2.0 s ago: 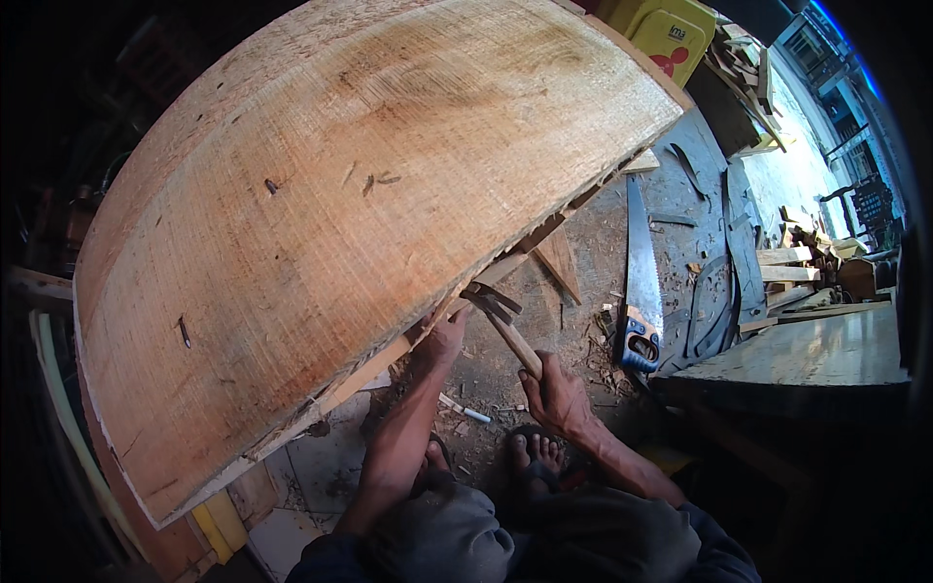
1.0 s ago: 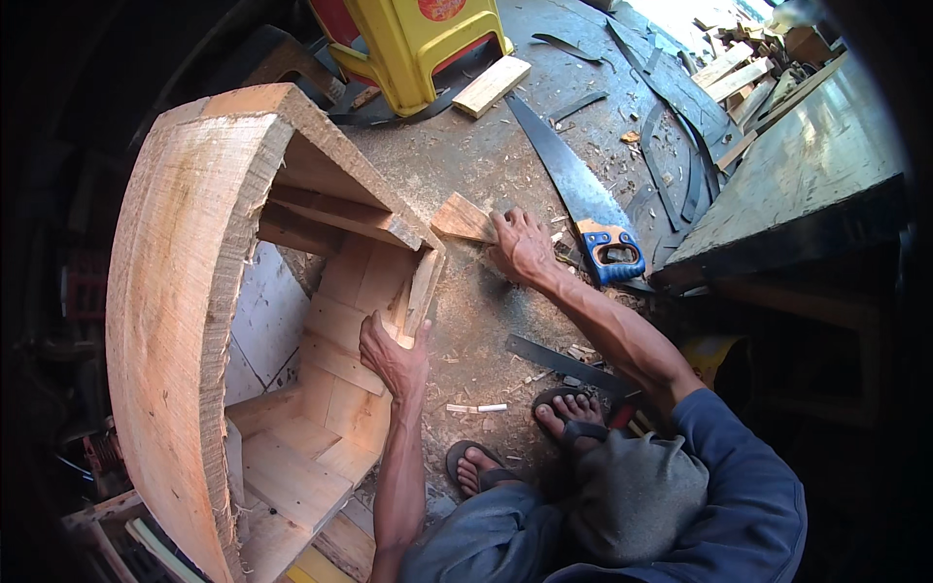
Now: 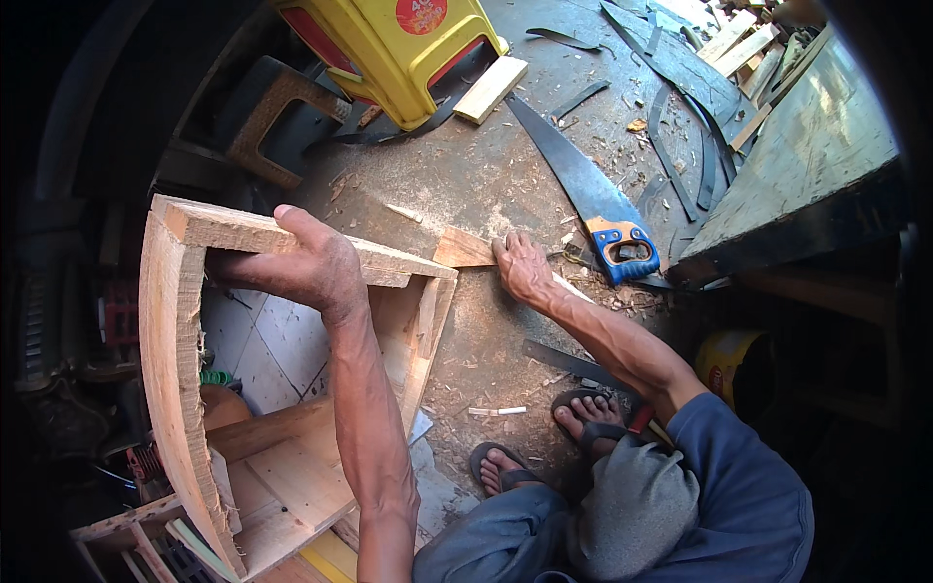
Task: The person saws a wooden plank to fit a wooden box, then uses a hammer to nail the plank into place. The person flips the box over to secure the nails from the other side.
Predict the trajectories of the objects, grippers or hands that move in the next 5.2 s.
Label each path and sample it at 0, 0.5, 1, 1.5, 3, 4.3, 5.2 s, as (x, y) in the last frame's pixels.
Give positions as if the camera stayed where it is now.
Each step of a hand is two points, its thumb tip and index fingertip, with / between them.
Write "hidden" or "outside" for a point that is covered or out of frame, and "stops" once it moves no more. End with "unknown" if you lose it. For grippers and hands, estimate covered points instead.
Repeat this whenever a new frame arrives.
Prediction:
wooden box frame: (277, 372) (262, 380) (264, 366) (322, 348) (327, 329) (326, 324) (339, 322)
claw hammer with wooden handle: (574, 289) (574, 289) (564, 284) (565, 317) (459, 337) (471, 331) (453, 351)
triangular wood wedge: (464, 249) (472, 288) (483, 289) stops
short wooden brace plank: (427, 313) (411, 328) (413, 338) (450, 309) (453, 306) (454, 305) (459, 325)
left hand: (282, 212)/(204, 240) (283, 216)/(209, 242) (372, 318)/(313, 315) (456, 340)/(431, 335) (460, 337)/(440, 333) (457, 338)/(437, 334) (468, 330)/(448, 326)
right hand: (500, 256)/(501, 250) (496, 285)/(490, 274) (577, 305)/(581, 275) (572, 324)/(580, 299) (525, 363)/(517, 330) (538, 355)/(539, 328) (528, 351)/(521, 324)

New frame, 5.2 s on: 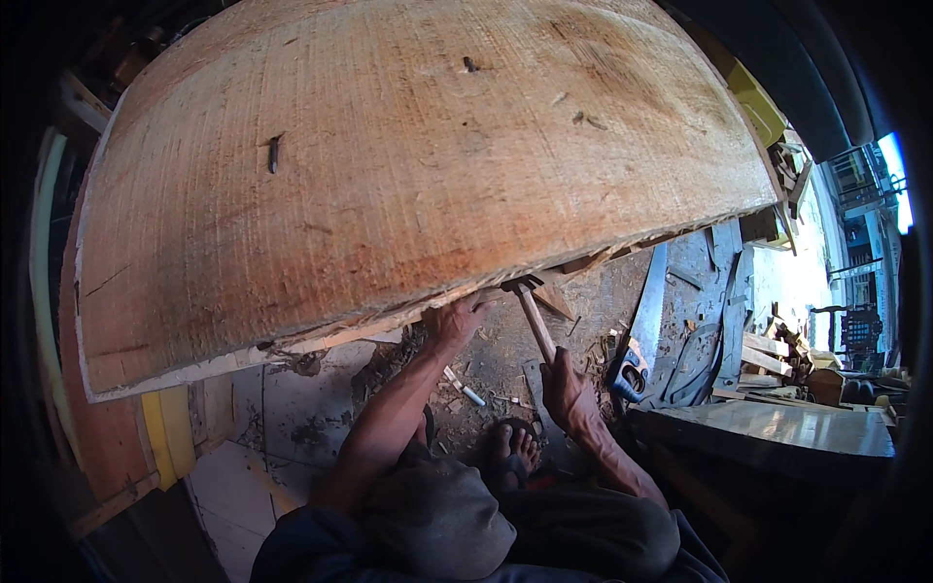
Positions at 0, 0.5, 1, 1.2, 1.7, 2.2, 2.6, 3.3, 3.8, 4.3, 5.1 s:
wooden box frame: (408, 182) (396, 174) (400, 180) (400, 183) (407, 177) (406, 174) (406, 173) (410, 174) (393, 156) (406, 149) (488, 159)
claw hammer with wooden handle: (536, 324) (540, 320) (535, 322) (548, 332) (515, 321) (526, 328) (525, 318) (590, 366) (613, 362) stops
short wooden brace plank: (488, 297) (490, 287) (487, 291) (492, 289) hidden hidden hidden (517, 281) hidden hidden (513, 286)
left hand: (490, 308)/(481, 288) (483, 300)/(475, 283) (486, 306)/(476, 287) (484, 303)/(474, 285) (485, 300)/(482, 278) (486, 304)/(485, 285) (479, 295)/(478, 282) (483, 304)/(476, 282) (556, 289)/(534, 256) (540, 324)/(532, 292) (540, 253)/(503, 258)
right hand: (547, 372)/(559, 350) (542, 363)/(558, 352) (536, 368)/(553, 366) (540, 371)/(557, 368) (524, 367)/(543, 359) (539, 368)/(555, 363) (535, 358)/(549, 357) (581, 394)/(595, 395) (579, 313)/(619, 279) (556, 289)/(586, 266) (562, 192)/(580, 214)

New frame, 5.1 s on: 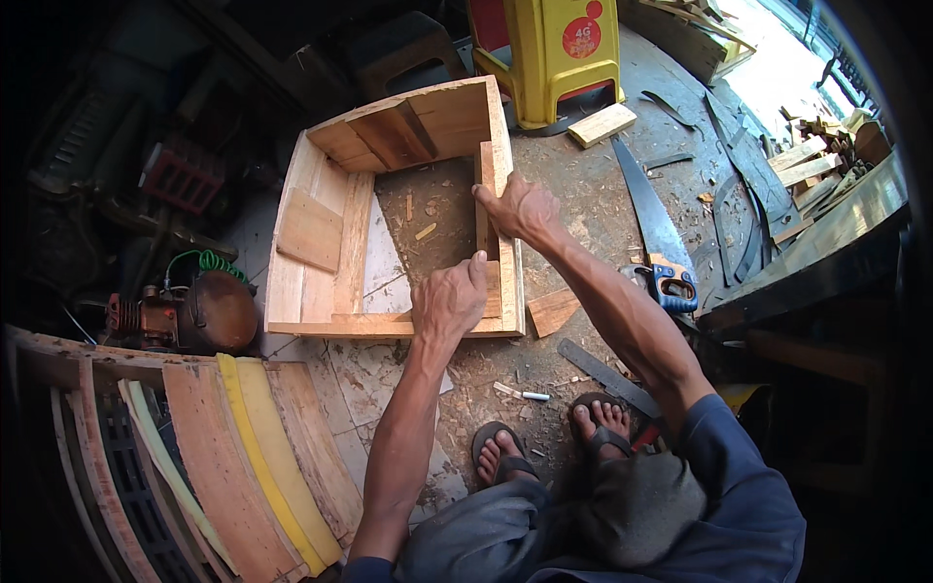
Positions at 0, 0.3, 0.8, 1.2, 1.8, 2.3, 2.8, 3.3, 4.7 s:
wooden box frame: (401, 216) (400, 212) (396, 215) (396, 218) (397, 222) (397, 219) (398, 213) (409, 214) (328, 246)
claw hammer with wooden handle: (637, 283) (637, 283) (643, 303) (576, 254) (537, 293) (546, 307) (596, 297) (645, 358) (653, 384)
left hand: (479, 252)/(469, 272) (463, 246)/(452, 285) (464, 245)/(452, 290) (465, 249)/(455, 294) (464, 254)/(459, 293) (465, 253)/(456, 294) (463, 251)/(453, 287) (499, 227)/(467, 243) (189, 217)/(233, 211)
right hand: (473, 190)/(514, 189) (540, 218)/(552, 213) (648, 344)/(661, 330) (615, 319)/(620, 270) (607, 340)/(591, 299) (612, 353)/(599, 312) (626, 350)/(628, 313) (633, 400)/(639, 387) (736, 403)/(737, 403)

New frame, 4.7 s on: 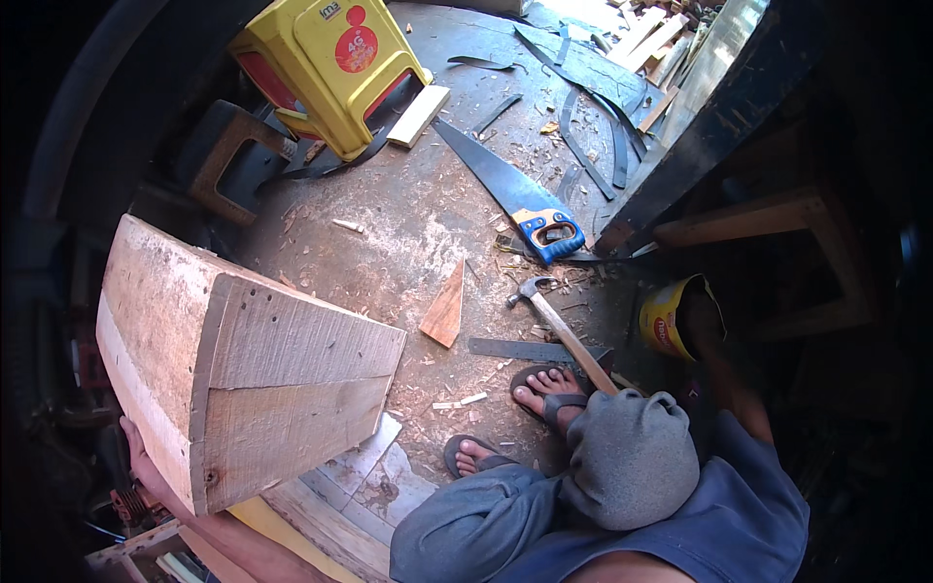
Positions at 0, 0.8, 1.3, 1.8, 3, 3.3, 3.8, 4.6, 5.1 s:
wooden box frame: (241, 364) (253, 257) (244, 264) (244, 264) (244, 264) (262, 241) (266, 231) (261, 244) (254, 253)
claw hammer with wooden handle: (566, 335) (566, 335) (566, 335) (558, 301) (185, 233) hidden (348, 197) (311, 41) (389, 139)
short wooden brace plank: hidden (331, 314) (295, 368) stops
metal nail: hidden (591, 263) (302, 468) (181, 367) (157, 387) (178, 408) stops
left hand: (124, 417)/(152, 389) (174, 337)/(204, 287) (350, 415)/(353, 390) (234, 267)/(243, 269) (254, 299)/(244, 289) (199, 316)/(198, 281) (207, 304)/(201, 269) (196, 307)/(187, 276) (257, 313)/(193, 287)
right hand: (682, 302)/(684, 300) (614, 263)/(616, 260) (404, 419)/(400, 400) (570, 347)/(582, 327) (363, 286)/(198, 143) unknown

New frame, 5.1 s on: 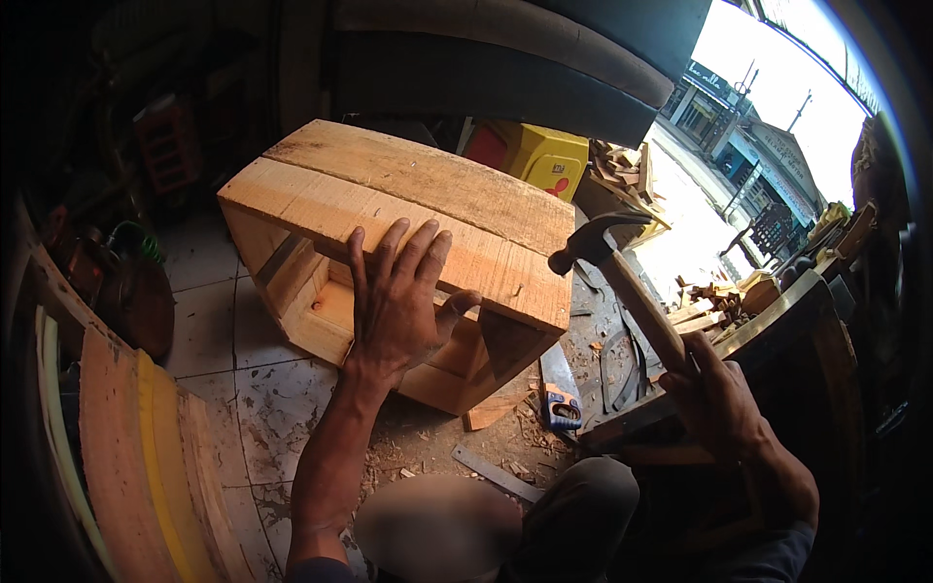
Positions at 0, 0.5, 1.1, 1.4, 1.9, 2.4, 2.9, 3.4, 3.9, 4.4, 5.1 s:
wooden box frame: (405, 255) (432, 257) (398, 255) (396, 254) (380, 255) (427, 257) (398, 255) (383, 252) (427, 261) (410, 252) (403, 257)
claw hammer with wooden handle: (634, 296) (633, 331) (767, 224) (814, 275) (677, 246) (625, 341) (815, 279) (641, 263) (626, 343) (645, 298) (624, 296)
left hand: (475, 297)/(437, 235) (527, 349)/(488, 265) (498, 346)/(457, 268) (494, 349)/(454, 269) (487, 344)/(445, 268) (522, 352)/(486, 273) (500, 348)/(458, 271) (492, 344)/(450, 269) (522, 349)/(485, 276) (507, 340)/(470, 272) (502, 338)/(466, 275)
right hand: (665, 384)/(677, 357) (680, 390)/(681, 359) (719, 344)/(712, 328) (742, 328)/(726, 322) (692, 329)/(698, 332) (680, 380)/(682, 349) (734, 333)/(715, 332) (663, 350)/(680, 331) (653, 409)/(676, 393) (653, 373)/(671, 366) (662, 371)/(687, 366)

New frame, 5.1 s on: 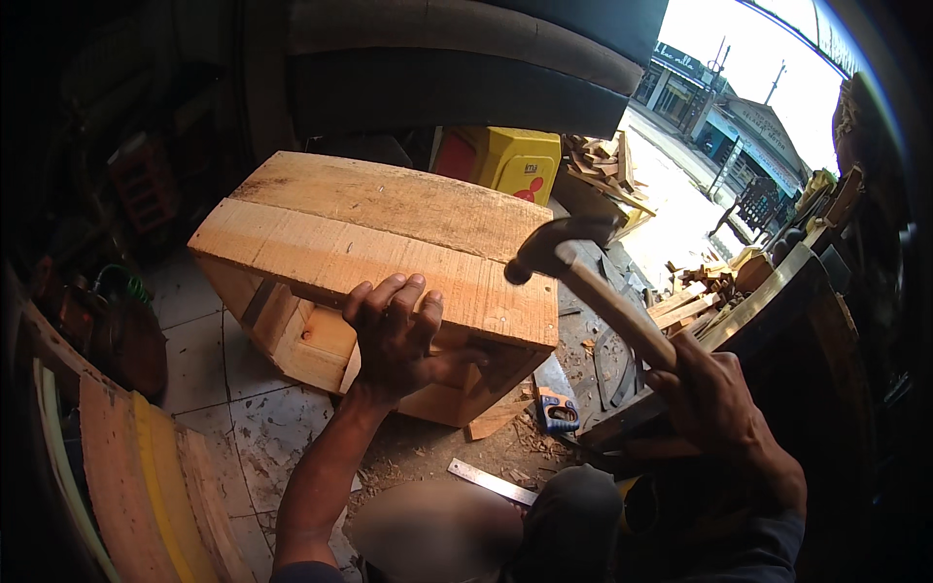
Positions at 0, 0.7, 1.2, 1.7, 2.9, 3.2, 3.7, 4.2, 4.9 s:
wooden box frame: (382, 274) (355, 278) (373, 275) (395, 276) (387, 282) (384, 282) (389, 272) (401, 285) (444, 279)
claw hammer with wooden handle: (605, 299) (704, 285) (840, 269) (584, 333) (596, 326) (599, 330) (546, 398) (582, 442) (537, 435)
short wooden brace plank: hidden hidden (484, 346) (503, 350) (510, 351) (509, 355) (513, 352) (486, 362) hidden
left hand: (482, 352)/(437, 295) (451, 356)/(409, 299) (495, 365)/(454, 327) (526, 370)/(512, 340) (528, 376)/(528, 350) (527, 377)/(524, 349) (484, 367)/(491, 358) (495, 374)/(491, 357) (423, 346)/(415, 311)
right hand: (647, 378)/(674, 369) (665, 369)/(668, 369) (777, 338)/(757, 330) (626, 401)/(647, 384) (638, 381)/(656, 366) (637, 392)/(658, 379) (616, 429)/(615, 379) (589, 472)/(600, 460) (547, 461)/(542, 472)

